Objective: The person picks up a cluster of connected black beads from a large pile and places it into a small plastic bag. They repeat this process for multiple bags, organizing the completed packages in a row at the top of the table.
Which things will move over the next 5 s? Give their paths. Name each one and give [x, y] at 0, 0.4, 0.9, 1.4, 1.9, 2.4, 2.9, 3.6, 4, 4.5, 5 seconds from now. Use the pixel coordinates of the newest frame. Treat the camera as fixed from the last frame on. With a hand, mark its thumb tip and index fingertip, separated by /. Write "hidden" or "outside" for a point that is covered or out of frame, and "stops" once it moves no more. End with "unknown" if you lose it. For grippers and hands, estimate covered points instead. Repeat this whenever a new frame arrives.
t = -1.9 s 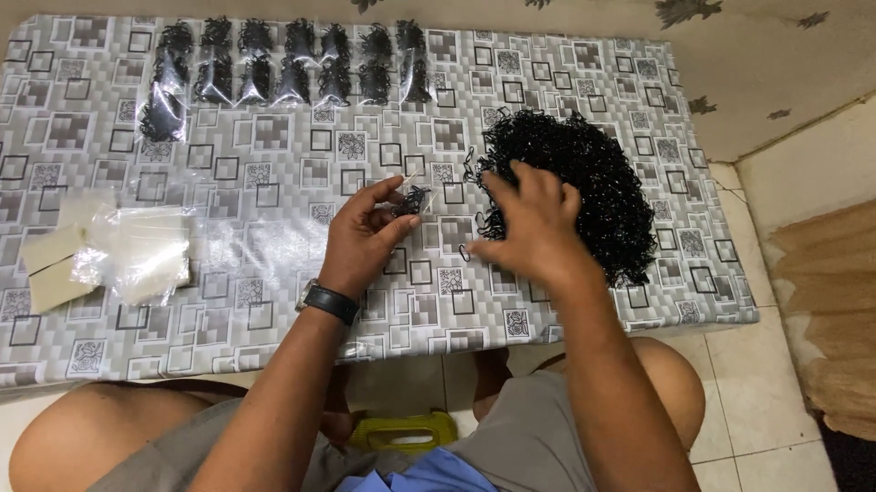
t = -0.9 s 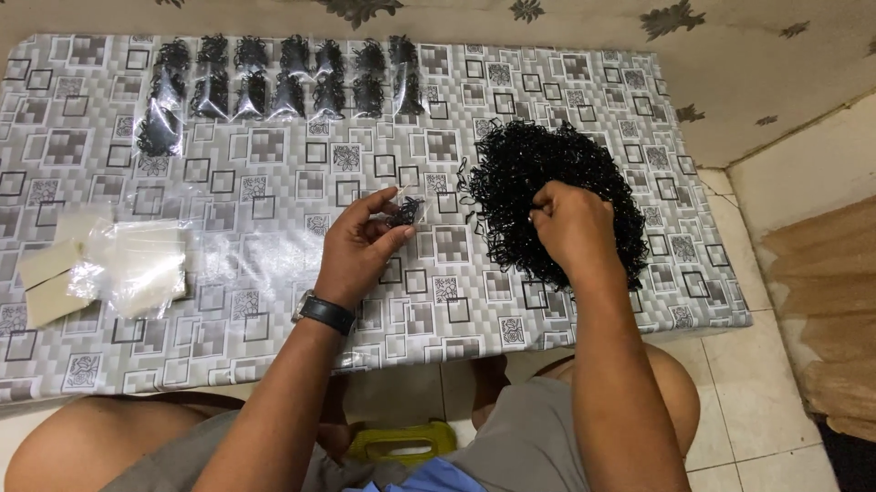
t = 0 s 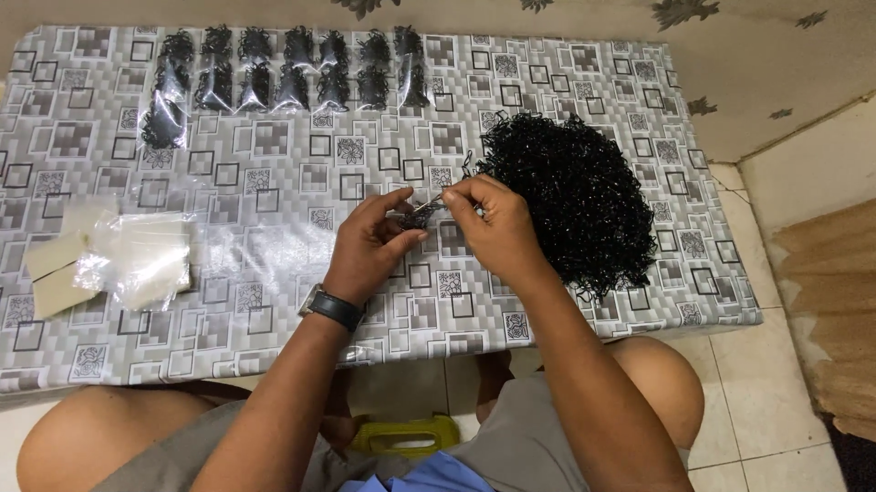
black bead cluster: hidden hidden [470, 188] [434, 206] [435, 203] hidden hidden hidden hidden hidden hidden
left hand: [424, 235]/[410, 188] [423, 234]/[407, 187] [427, 239]/[415, 192] [426, 235]/[410, 188] [426, 237]/[410, 188] [423, 236]/[411, 189] [412, 221]/[405, 199] [423, 242]/[425, 218] [422, 240]/[424, 213] [422, 240]/[422, 212] [416, 226]/[406, 198]
right hand: [445, 195]/[440, 199] [523, 202]/[523, 188] [477, 191]/[478, 177] [450, 192]/[438, 191] [454, 197]/[449, 184] [451, 204]/[436, 176] [495, 218]/[500, 198] [448, 208]/[443, 200] [442, 215]/[433, 209] [441, 200]/[424, 190] [443, 240]/[452, 182]

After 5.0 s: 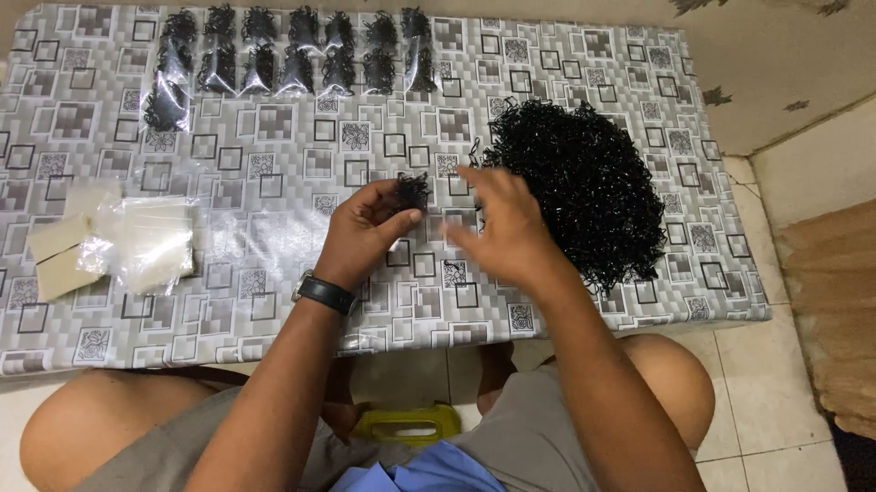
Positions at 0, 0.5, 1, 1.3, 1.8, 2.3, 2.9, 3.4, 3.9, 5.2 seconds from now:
small clear plastic bag: [409, 193] [406, 196] [277, 138] [207, 105] stops
left hand: [421, 216]/[411, 187] [409, 202]/[406, 190] [299, 149]/[279, 130] [212, 120]/[178, 96] [263, 155]/[233, 122] [286, 173]/[251, 131] [355, 261]/[339, 220] [356, 261]/[339, 222] [357, 262]/[340, 222] [199, 243]/[164, 214]
right hand: [449, 231]/[458, 171] [440, 243]/[434, 212] [424, 199]/[464, 165] [424, 199]/[455, 171] [424, 198]/[459, 169] [467, 240]/[490, 192] [543, 299]/[544, 298] [588, 292]/[610, 246] [537, 194]/[547, 161] [556, 173]/[551, 167]

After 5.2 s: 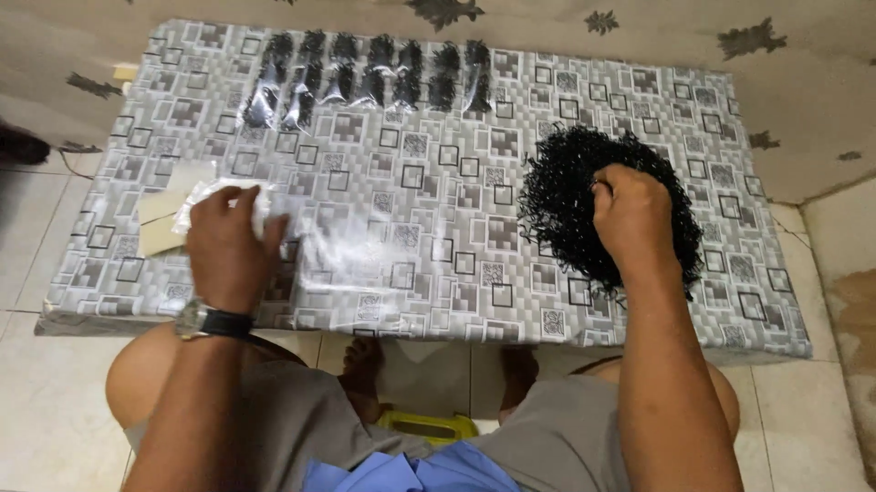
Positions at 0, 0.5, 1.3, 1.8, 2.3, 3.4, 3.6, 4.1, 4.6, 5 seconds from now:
small clear plastic bag: hidden hidden [206, 187] [432, 227] [475, 236] [476, 237] [477, 238] [465, 251] [460, 232] [465, 230]
left hand: [279, 218]/[256, 190] [238, 219]/[241, 223] [198, 185]/[200, 177] [432, 225]/[434, 215] [475, 244]/[475, 227] [467, 229]/[472, 230] [467, 228]/[471, 227] [464, 228]/[465, 216] [454, 229]/[455, 193] [471, 246]/[455, 189]
right hand: [600, 188]/[596, 182] [614, 187]/[605, 184] [583, 201]/[575, 186] [593, 200]/[590, 184] [487, 228]/[485, 234] [487, 232]/[493, 223] [492, 231]/[495, 225] [479, 246]/[480, 230] [464, 240]/[456, 221] [495, 232]/[471, 219]

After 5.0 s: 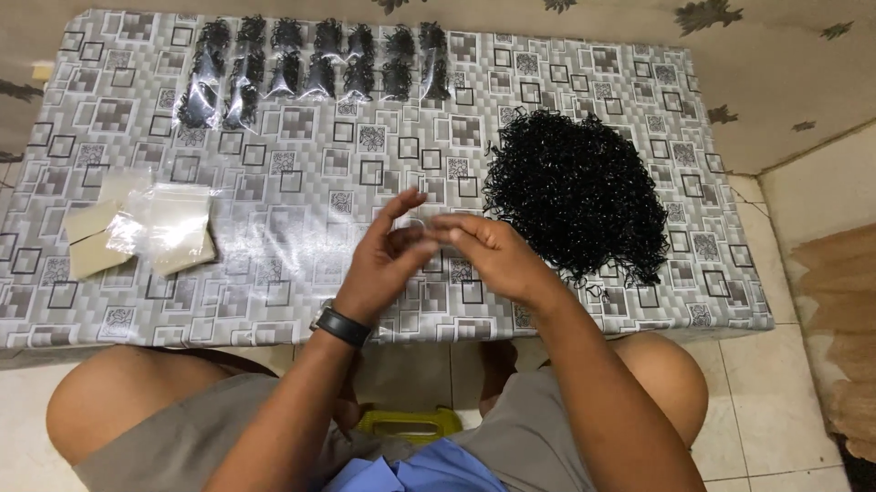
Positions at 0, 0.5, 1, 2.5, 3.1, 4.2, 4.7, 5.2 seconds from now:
small clear plastic bag: [427, 232] [428, 223] [422, 213] [433, 228] [429, 233] [435, 231] [419, 224] [422, 223]
black bead cluster: hidden hidden hidden [445, 215] [431, 235] hidden hidden hidden
left hand: [434, 250]/[414, 189] [436, 235]/[427, 190] [438, 235]/[419, 189] [446, 256]/[438, 197] [446, 254]/[435, 192] [446, 246]/[438, 191] [436, 235]/[419, 189] [437, 239]/[421, 191]
right hand: [459, 234]/[434, 221] [483, 215]/[477, 197] [526, 190]/[527, 180] [455, 217]/[444, 213] [459, 216]/[443, 210] [454, 222]/[436, 220] [519, 193]/[521, 177] [534, 183]/[538, 172]

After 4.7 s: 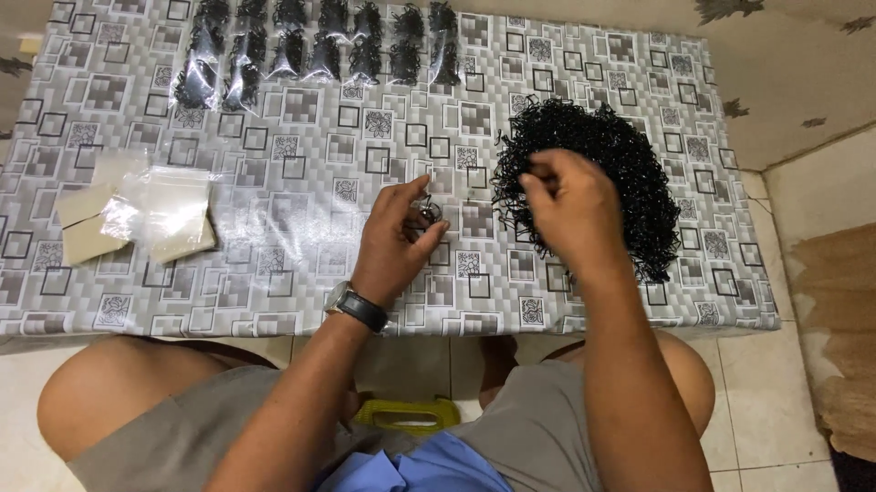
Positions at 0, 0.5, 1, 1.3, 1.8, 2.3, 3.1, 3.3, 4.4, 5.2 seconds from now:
small clear plastic bag: [423, 213] [427, 211] [429, 217] [432, 215] [419, 188] [417, 190] [411, 183] [399, 173] [416, 192] [427, 195]
black bead cluster: hidden hidden [469, 183] [455, 199] [436, 174] hidden hidden hidden hidden hidden
left hand: [441, 225]/[424, 176] [442, 228]/[426, 178] [442, 232]/[431, 180] [444, 232]/[436, 179] [428, 207]/[420, 153] [427, 208]/[420, 155] [423, 199]/[406, 147] [414, 188]/[389, 140] [427, 208]/[415, 158] [432, 218]/[428, 164]
right hand: [528, 183]/[531, 166] [544, 173]/[548, 161] [475, 195]/[469, 176] [469, 196]/[455, 176] [453, 174]/[444, 135] [452, 168]/[454, 140] [462, 179]/[454, 171] [423, 212]/[431, 194] [496, 190]/[490, 178] [455, 181]/[448, 151]

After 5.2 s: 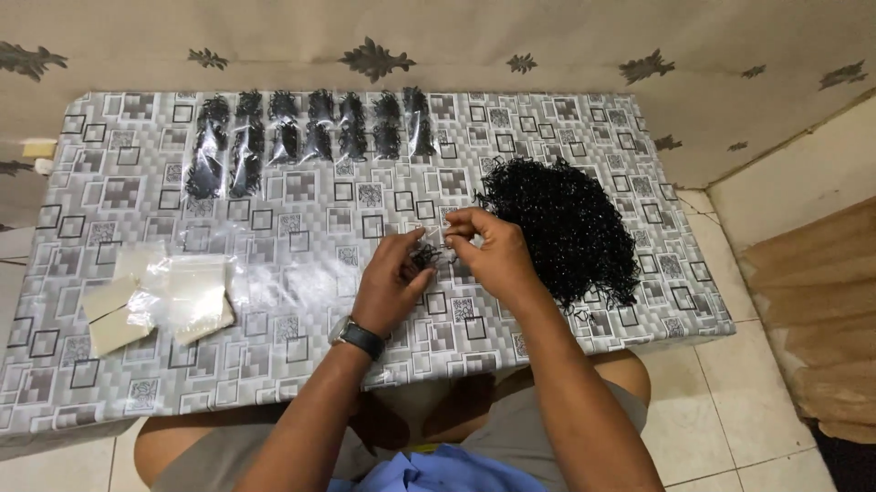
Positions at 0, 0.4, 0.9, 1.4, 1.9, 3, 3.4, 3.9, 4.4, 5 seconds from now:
black bead cluster: hidden hidden hidden hidden hidden hidden hidden hidden [472, 230] [438, 250]
left hand: [430, 273]/[423, 229] [432, 274]/[419, 228] [431, 277]/[424, 229] [434, 279]/[419, 225] [426, 269]/[412, 222] [433, 276]/[417, 225] [428, 275]/[415, 229] [425, 268]/[419, 244] [428, 275]/[426, 247] [428, 277]/[425, 250]
right hand: [449, 243]/[442, 220] [444, 239]/[436, 217] [446, 245]/[432, 223] [442, 257]/[423, 221] [501, 247]/[503, 226] [439, 233]/[430, 226] [445, 227]/[426, 216] [494, 253]/[499, 227] [483, 237]/[482, 226] [450, 238]/[433, 232]

